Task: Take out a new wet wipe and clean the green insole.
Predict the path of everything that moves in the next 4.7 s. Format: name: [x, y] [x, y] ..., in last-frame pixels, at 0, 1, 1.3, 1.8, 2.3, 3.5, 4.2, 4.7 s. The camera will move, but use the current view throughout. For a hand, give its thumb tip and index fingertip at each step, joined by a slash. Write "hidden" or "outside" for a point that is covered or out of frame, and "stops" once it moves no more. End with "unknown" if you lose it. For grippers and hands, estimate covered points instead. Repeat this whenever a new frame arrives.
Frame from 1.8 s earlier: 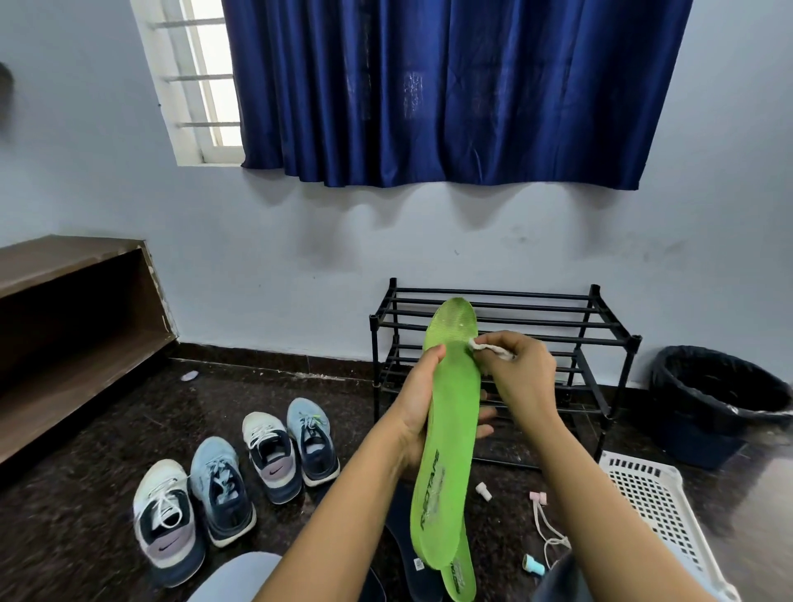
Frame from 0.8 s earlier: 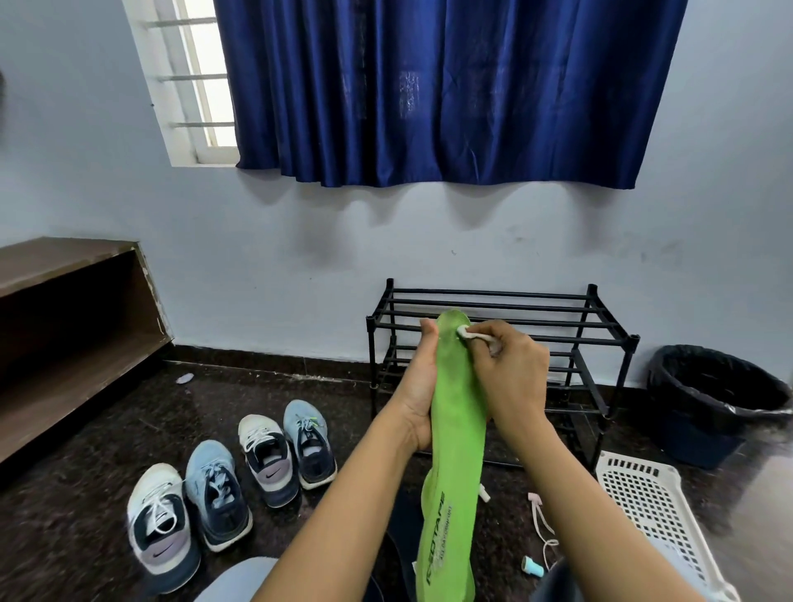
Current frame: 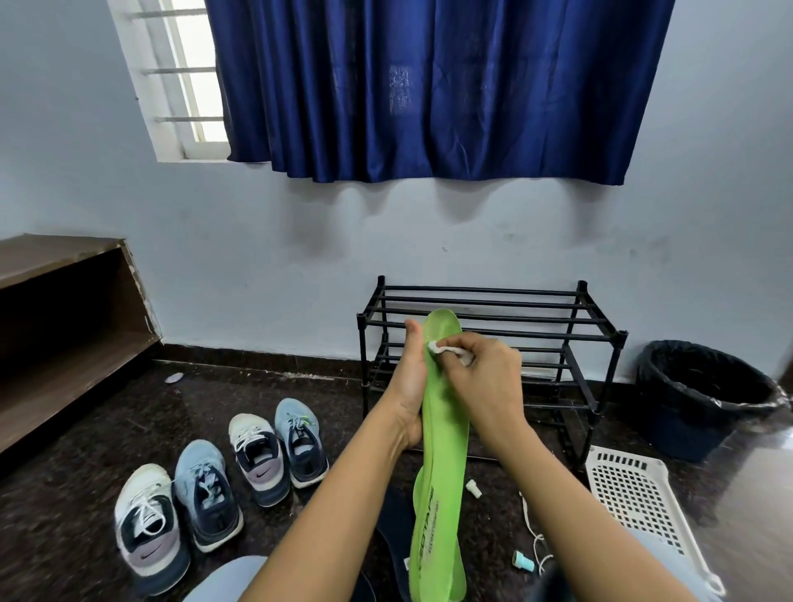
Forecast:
green insole: [444, 453] [456, 465] [451, 466] [452, 470] [456, 465] [449, 466] [455, 468] [459, 470]
white wet wipe: [446, 350] [464, 335] [458, 337] [470, 338] [472, 338] [471, 346] [469, 324] [474, 334]
left hand: [412, 316]/[476, 361] [435, 328]/[492, 376] [433, 331]/[489, 379] [440, 333]/[496, 378] [438, 330]/[495, 371] [431, 329]/[487, 364] [437, 331]/[494, 373] [445, 333]/[501, 378]
right hand: [444, 349]/[436, 343] [457, 334]/[450, 330] [451, 335]/[444, 330] [460, 336]/[455, 333] [463, 337]/[458, 334] [465, 346]/[460, 341] [461, 322]/[456, 319] [463, 330]/[458, 325]

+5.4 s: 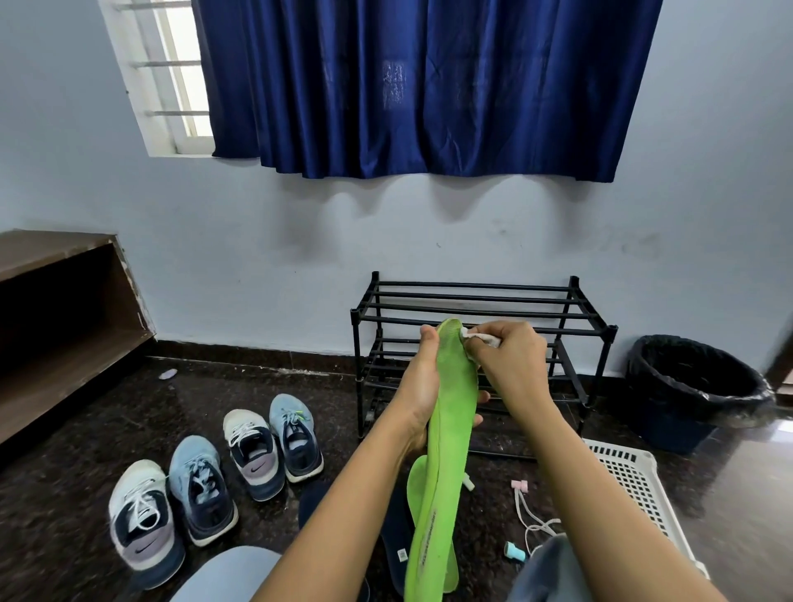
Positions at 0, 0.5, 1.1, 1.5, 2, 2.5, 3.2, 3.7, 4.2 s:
green insole: [446, 459] [456, 460] [422, 446] [434, 459] [418, 455] [415, 458] [426, 456] [447, 461] [442, 452]
white wet wipe: [478, 335] [484, 331] [421, 362] [442, 335] [431, 346] [430, 333] [462, 328] [472, 333] [439, 334]
left hand: [426, 325]/[481, 358] [431, 326]/[491, 363] [387, 307]/[449, 354] [409, 321]/[468, 356] [407, 319]/[449, 361] [405, 316]/[461, 357] [415, 322]/[461, 341] [423, 328]/[480, 364] [414, 320]/[465, 355]
right hand: [470, 337]/[467, 336] [476, 334]/[471, 333] [408, 365]/[400, 356] [428, 338]/[425, 329] [418, 344]/[414, 338] [418, 334]/[415, 326] [451, 327]/[447, 320] [462, 333]/[460, 330] [426, 338]/[423, 331]

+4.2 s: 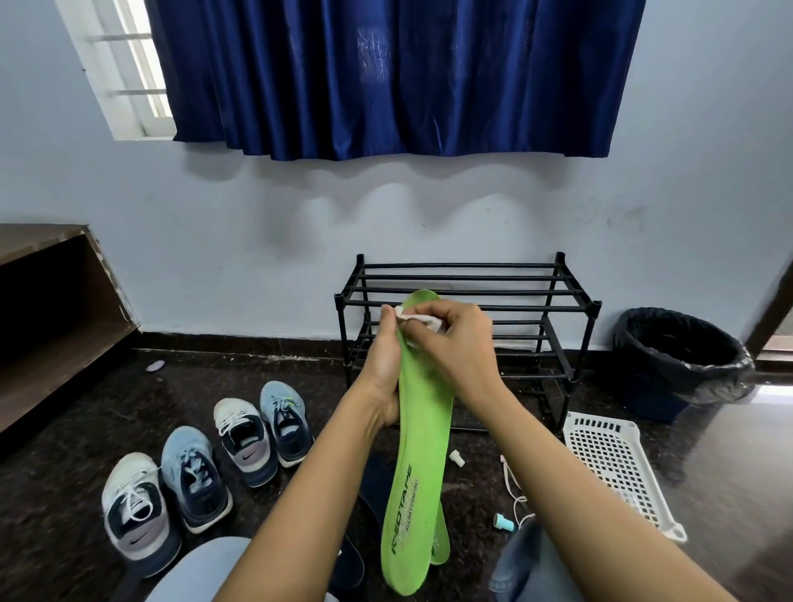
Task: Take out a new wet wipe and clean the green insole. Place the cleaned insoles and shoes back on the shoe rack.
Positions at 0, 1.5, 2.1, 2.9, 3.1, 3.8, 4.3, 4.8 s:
green insole: [423, 437] [464, 444] [463, 495] stops
white wet wipe: [418, 318] [482, 448] [478, 498] [505, 471] [546, 448] [681, 341] hidden hidden
left hand: [393, 305]/[446, 338] [411, 409]/[426, 411] [420, 463]/[423, 461] [461, 443]/[468, 442] [502, 434]/[511, 435] [612, 391]/[623, 393] [602, 400]/[613, 404] [567, 413]/[575, 414]
right hand: [405, 323]/[402, 316] [472, 444]/[477, 446] [472, 498]/[475, 496] [505, 472]/[501, 469] [547, 453]/[546, 446] [683, 348]/[687, 340] [688, 358]/[689, 351] [601, 371]/[596, 367]

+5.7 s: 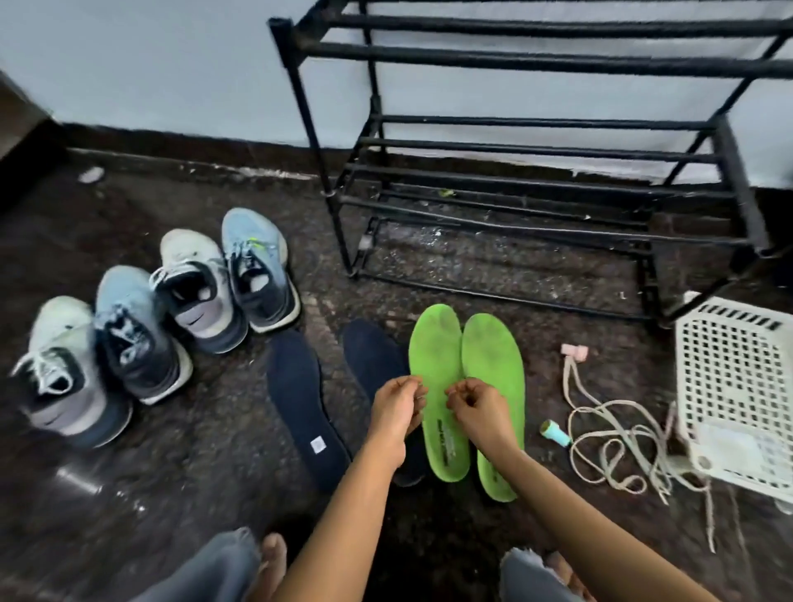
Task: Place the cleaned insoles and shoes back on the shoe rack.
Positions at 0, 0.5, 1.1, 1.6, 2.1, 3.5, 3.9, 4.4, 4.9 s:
green insole: [499, 397] [499, 397] [499, 397] [499, 397] [499, 397] [499, 397] [499, 397] [494, 403] [594, 347]
green insole: [439, 387] [439, 387] [439, 387] [439, 387] [439, 387] [439, 387] [439, 387] [444, 385] [511, 333]
navy insole: [305, 410] [283, 402] [302, 384] [397, 229] [402, 165] [398, 152] [394, 158] stops
navy insole: [375, 379] [380, 399] [384, 391] [482, 255] [463, 154] [455, 170] stops
left hand: [413, 380]/[425, 378] [321, 431]/[302, 415] [316, 409]/[300, 378] [379, 283]/[379, 234] [378, 173]/[383, 136] [382, 168]/[376, 138] [412, 297]/[392, 277] [433, 402]/[407, 392] [490, 333]/[482, 327]
right hand: [450, 392]/[446, 396] [394, 404]/[407, 397] [397, 387]/[408, 389] [502, 262]/[507, 272] [479, 149]/[492, 156] [474, 164]/[491, 173] [513, 290]/[519, 296] [507, 392]/[528, 391] [619, 333]/[607, 348]

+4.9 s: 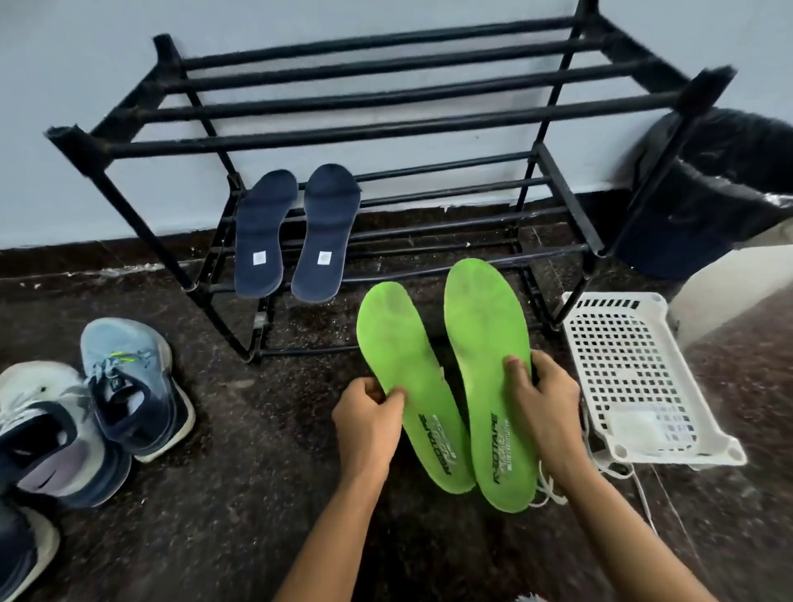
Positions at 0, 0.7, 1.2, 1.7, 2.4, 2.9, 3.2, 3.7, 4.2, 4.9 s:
green insole: [493, 379] [506, 222] [486, 211] [479, 209] [461, 201] stops
green insole: [415, 385] [433, 208] [416, 210] [420, 209] [409, 198] stops
white and navy sneaker: [52, 434] [52, 434] [52, 434] [52, 434] [52, 434] [52, 434] [52, 434] [41, 434] outside outside
left hand: [399, 387]/[391, 383] [414, 224]/[412, 228] [400, 211]/[389, 219] [408, 205]/[378, 199] [265, 284]/[261, 256] outside outside outside outside outside
right hand: [513, 355]/[508, 372] [526, 194]/[527, 200] [505, 201]/[507, 209] [497, 200]/[505, 213] [261, 301]/[261, 265] [72, 469]/[80, 426] [47, 500]/[29, 457] [46, 469]/[44, 455] outside outside

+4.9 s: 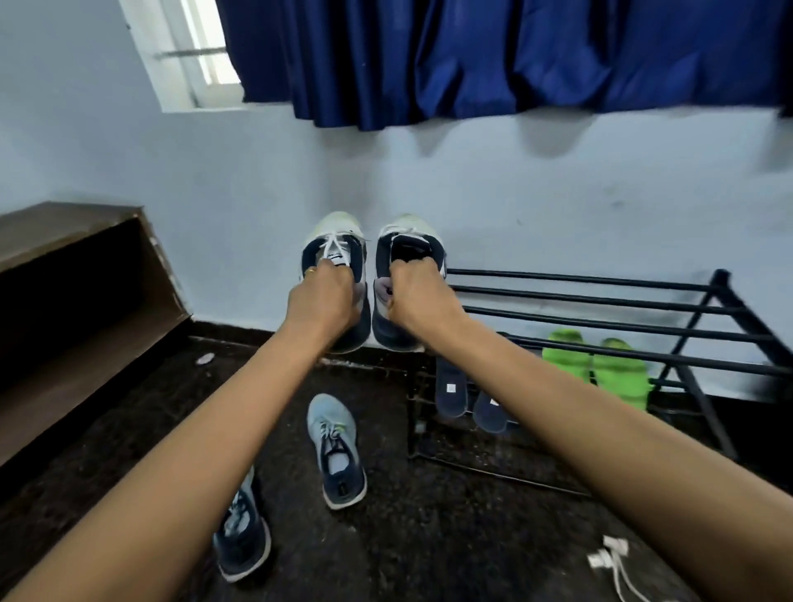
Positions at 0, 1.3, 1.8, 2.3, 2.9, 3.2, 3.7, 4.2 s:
white and navy sneaker: [335, 273] [463, 282] [456, 288] stops
white and navy sneaker: [408, 273] [517, 285] [518, 292] stops
light blue sneaker: [240, 528] [240, 528] [240, 528] [219, 489] [231, 481] [234, 425] [280, 280] [652, 102]
light blue sneaker with green tag: [336, 449] [336, 449] [336, 449] [334, 442] [332, 447] [343, 402] [385, 286] [585, 175]
left hand: [360, 281]/[341, 282] [469, 290]/[468, 265] [302, 362]/[288, 329] [259, 540]/[235, 512] [260, 537]/[252, 514] [276, 470]/[267, 455] [326, 321]/[319, 310] [544, 203]/[536, 191]
right hand: [395, 279]/[393, 276] [508, 283]/[515, 276] [337, 355]/[327, 334] [330, 490]/[332, 460] [332, 482]/[333, 471] [334, 441]/[338, 430] [378, 315]/[382, 298] [616, 191]/[602, 184]

